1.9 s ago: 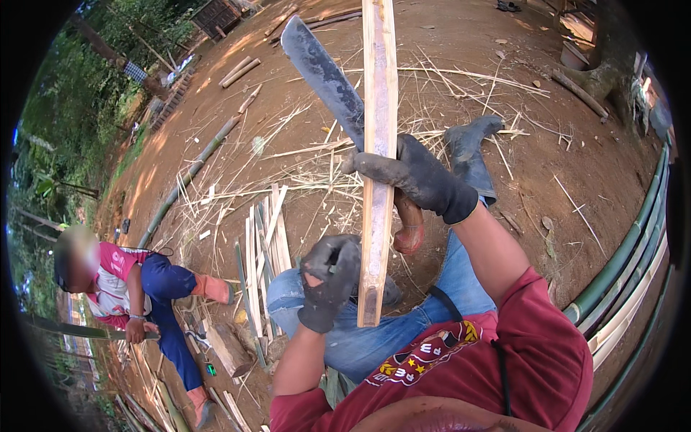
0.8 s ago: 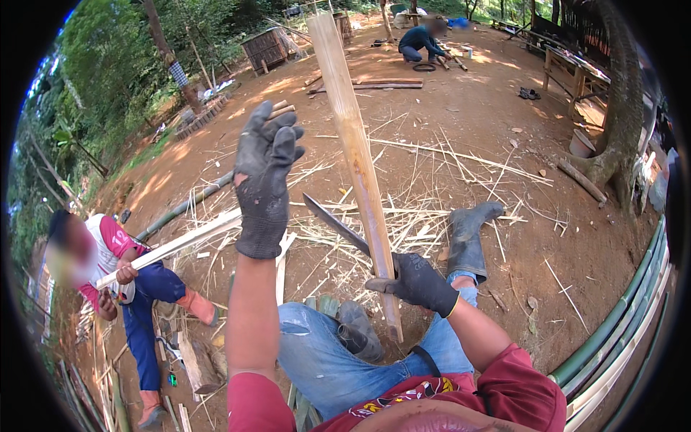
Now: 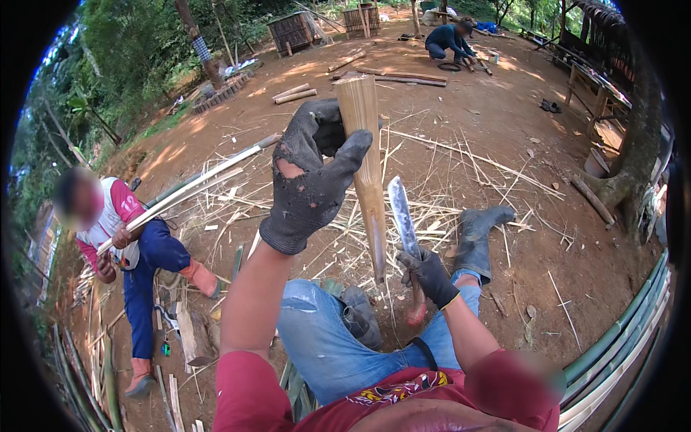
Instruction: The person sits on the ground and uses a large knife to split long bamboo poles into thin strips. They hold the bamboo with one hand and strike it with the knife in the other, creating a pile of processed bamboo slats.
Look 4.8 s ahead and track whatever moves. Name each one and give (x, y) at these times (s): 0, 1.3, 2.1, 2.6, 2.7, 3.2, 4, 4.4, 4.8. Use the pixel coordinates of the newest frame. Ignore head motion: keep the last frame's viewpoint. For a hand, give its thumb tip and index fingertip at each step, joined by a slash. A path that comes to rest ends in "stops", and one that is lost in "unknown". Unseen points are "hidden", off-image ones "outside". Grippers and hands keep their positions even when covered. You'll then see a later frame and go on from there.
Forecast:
machete with a reddish wooden handle: (409, 240) (439, 260) (332, 299) (365, 273) (373, 269) (344, 290) (390, 261) (371, 268) (378, 264)
bamboo slat with a green back and pale inner face: (369, 194) (315, 246) (348, 277) (348, 265) (348, 263) (343, 270) (346, 269) (340, 269) (341, 272)
left hand: (367, 136)/(351, 115) (231, 207)/(254, 215) (289, 286)/(238, 262) (300, 278)/(238, 246) (301, 275)/(237, 247) (280, 286)/(249, 246) (296, 265)/(235, 243) (299, 260)/(237, 238) (292, 257)/(234, 237)
right hand: (400, 256)/(398, 252) (435, 261)/(429, 264) (361, 311)/(349, 286) (381, 289)/(376, 282) (385, 287)/(380, 278) (376, 293)/(368, 288) (393, 272)/(388, 267) (382, 275)/(381, 271) (386, 281)/(379, 276)

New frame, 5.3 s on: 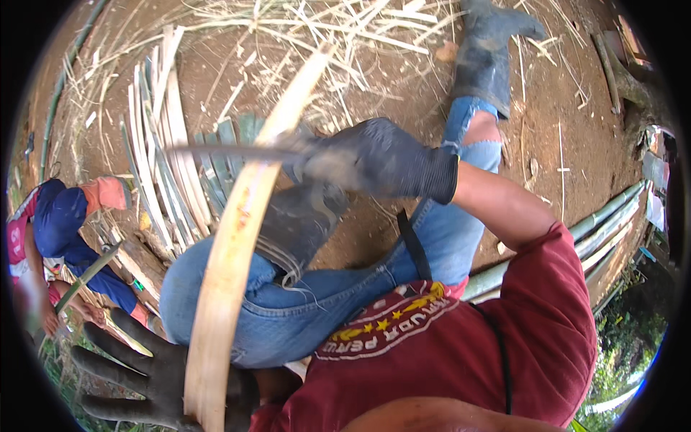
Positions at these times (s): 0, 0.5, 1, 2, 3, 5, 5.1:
machete with a reddish wooden handle: (275, 154) (271, 161) (234, 311) (231, 316) (278, 190) (294, 140) (283, 164)
bamboo slat with a green back and pale inner face: (244, 211) (234, 216) (251, 213) (232, 291) (243, 279) hidden hidden
left hand: outside/(78, 387) outside/(77, 360) (158, 431)/(88, 378) outside/(107, 410) outside/(107, 421) unknown
right hand: (333, 160)/(304, 143) (317, 169)/(297, 149) (287, 310)/(216, 283) (310, 343)/(256, 328) (346, 262)/(322, 242) (341, 184)/(324, 166) (339, 193)/(321, 174)

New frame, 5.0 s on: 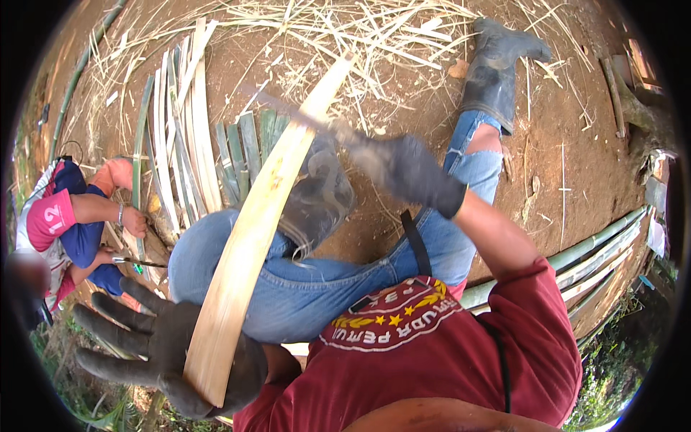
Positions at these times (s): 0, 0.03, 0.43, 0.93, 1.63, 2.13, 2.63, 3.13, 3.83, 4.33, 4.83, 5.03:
machete with a reddish wooden handle: (318, 126) (306, 146) (301, 158) (311, 145) (335, 106) (365, 88) (374, 82) (367, 80) (230, 269) (261, 247) (301, 178) (360, 110)
bamboo slat with a green back and pale inner face: hidden hidden hidden hidden (253, 177) (261, 173) (256, 167) (255, 169) (261, 186) (255, 192) (250, 206) (271, 186)
right hand: (356, 168)/(342, 153) (353, 176)/(338, 160) (354, 190)/(334, 160) (362, 163)/(344, 139) (367, 125)/(359, 108) (370, 115)/(361, 96) (379, 111)/(376, 103) (377, 99)/(379, 88) (301, 251)/(261, 211) (323, 265)/(285, 218) (375, 172)/(354, 150) (386, 136)/(374, 112)

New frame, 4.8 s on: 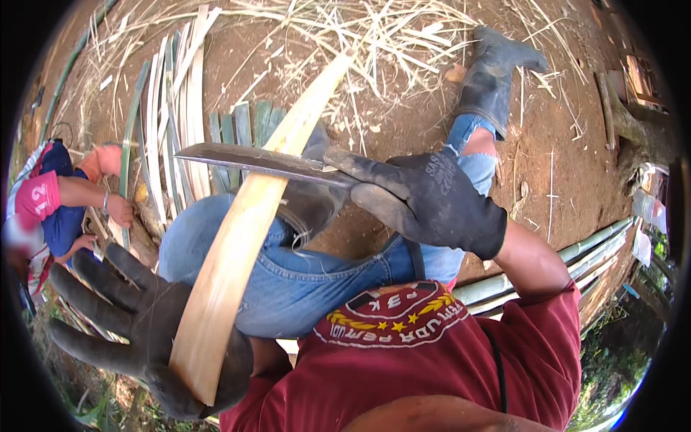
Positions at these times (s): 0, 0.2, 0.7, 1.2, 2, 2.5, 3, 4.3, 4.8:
machete with a reddish wooden handle: (308, 171) (366, 110) (374, 80) (376, 82) (372, 79) (371, 77) (419, 107) outside (478, 17)
bamboo slat with a green back and pale inner face: (265, 189) (287, 172) (285, 157) (275, 168) (275, 165) (265, 167) (219, 8) outside outside
left hand: (123, 365)/(49, 298) (130, 371)/(59, 303) (129, 357)/(70, 295) (147, 353)/(94, 292) (154, 343)/(114, 276) (163, 367)/(133, 290) unknown
right hand: (381, 170)/(362, 147) (390, 137)/(379, 114) (383, 96)/(381, 83) (395, 97)/(394, 87) (389, 92)/(388, 83) (388, 85)/(386, 77) (418, 107)/(411, 102) outside outside

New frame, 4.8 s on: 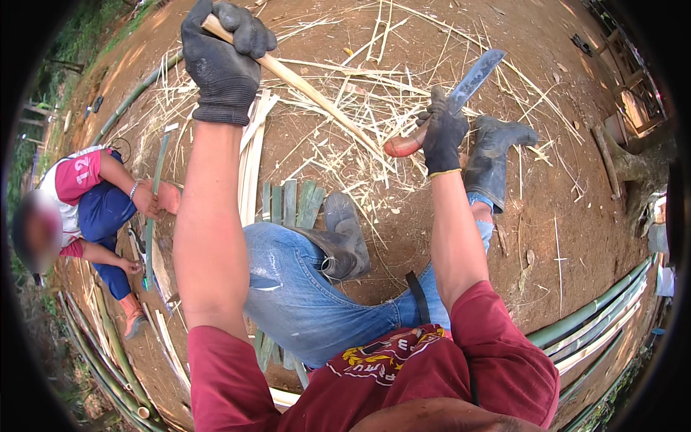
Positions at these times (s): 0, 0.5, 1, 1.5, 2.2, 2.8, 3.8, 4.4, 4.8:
machete with a reddish wooden handle: (453, 103) (336, 75) (372, 71) (440, 88) (444, 133) (422, 165) (396, 116) (407, 140) (391, 134)
bamboo slat with a green back and pale inner face: (302, 86) (305, 85) (309, 86) (311, 88) (301, 99) (303, 99) (304, 101) (307, 95) (294, 92)
left hand: (206, 2)/(226, 28) (204, 0)/(224, 28) outside/(225, 29) (196, 1)/(233, 27) (171, 36)/(223, 3) (164, 35)/(210, 10) (165, 34)/(195, 24) (167, 19)/(191, 23) (158, 20)/(184, 29)
right hand: (427, 89)/(427, 92) (319, 104)/(322, 99) (346, 91)/(351, 87) (410, 77)/(408, 84) (432, 122)/(429, 125) (406, 167)/(405, 166) (392, 121)/(388, 125) (392, 152)/(403, 147) (386, 140)/(389, 144)

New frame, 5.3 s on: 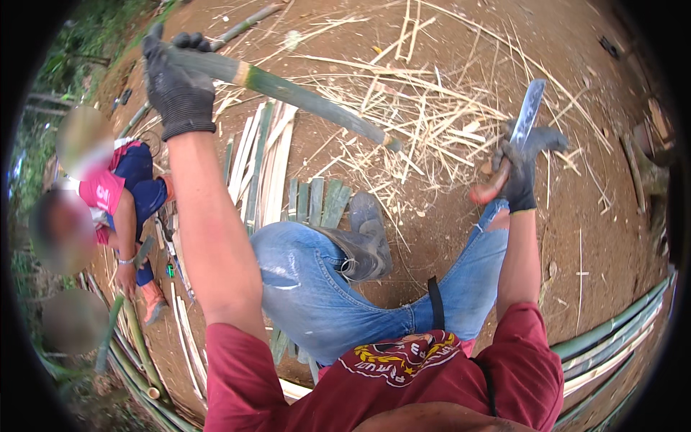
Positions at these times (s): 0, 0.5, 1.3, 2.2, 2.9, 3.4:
machete with a reddish wooden handle: (518, 138) (483, 178) (433, 176) (505, 198) (401, 137) (318, 142)
bamboo slat with a green back and pale inner face: (292, 94) (259, 120) (374, 150) (335, 123) (253, 192) (225, 272)
left hand: (153, 37)/(163, 29) (60, 85)/outside (336, 32)/(372, 26) outside (71, 283)/(153, 263) (143, 431)/(186, 393)
right hand: (505, 143)/(498, 136) (466, 187)/(464, 175) (427, 198)/(418, 187) (500, 209)/(487, 191) (400, 203)/(410, 161) (360, 211)/(356, 153)

